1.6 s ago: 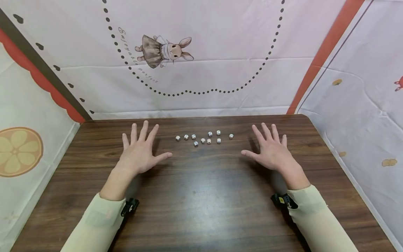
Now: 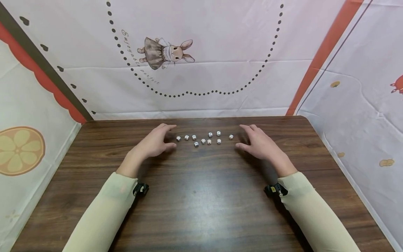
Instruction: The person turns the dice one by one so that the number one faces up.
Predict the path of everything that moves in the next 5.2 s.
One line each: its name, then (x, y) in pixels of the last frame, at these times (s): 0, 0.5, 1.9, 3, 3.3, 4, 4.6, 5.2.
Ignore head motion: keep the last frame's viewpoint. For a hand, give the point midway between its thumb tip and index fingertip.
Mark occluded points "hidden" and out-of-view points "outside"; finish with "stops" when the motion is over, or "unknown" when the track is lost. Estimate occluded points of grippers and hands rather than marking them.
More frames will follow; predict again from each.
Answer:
left hand: (173, 135) (174, 136) (176, 141) (172, 147) (172, 146) unknown
right hand: (237, 135) (234, 134) (232, 135) (229, 137) stops

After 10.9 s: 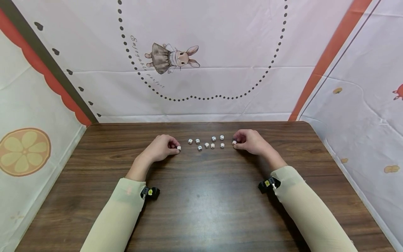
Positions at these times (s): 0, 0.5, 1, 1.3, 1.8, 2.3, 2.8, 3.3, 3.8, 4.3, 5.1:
small white die: (234, 143) (234, 143) (233, 141) (234, 141) (235, 142) (235, 141) (233, 144) (225, 150) (218, 159) stops
right hand: (232, 143) (231, 144) (231, 142) (232, 142) (233, 143) (234, 143) (232, 145) (224, 152) (216, 162) stops

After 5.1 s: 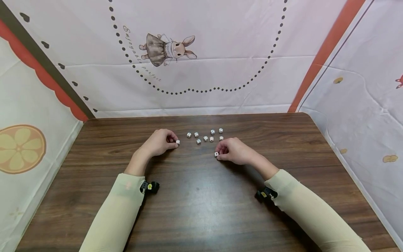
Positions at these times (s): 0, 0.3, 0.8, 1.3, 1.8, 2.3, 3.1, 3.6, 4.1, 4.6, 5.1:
small white die: (221, 138) (221, 138) (221, 138) (221, 138) (222, 139) (225, 137) (229, 136) stops
right hand: (215, 157) (215, 156) (222, 145) (219, 138) (218, 140) (222, 139) (228, 138) stops

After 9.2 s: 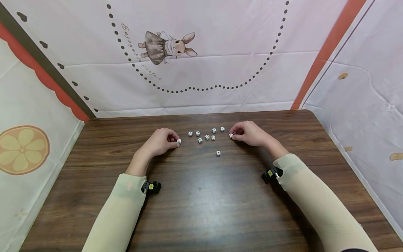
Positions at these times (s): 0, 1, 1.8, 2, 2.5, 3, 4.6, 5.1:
small white die: (231, 136) (230, 135) (231, 135) (231, 135) (231, 135) (231, 137) (223, 153) (222, 153)
right hand: (229, 136) (228, 136) (229, 136) (229, 136) (230, 136) (231, 138) (222, 155) (221, 155)

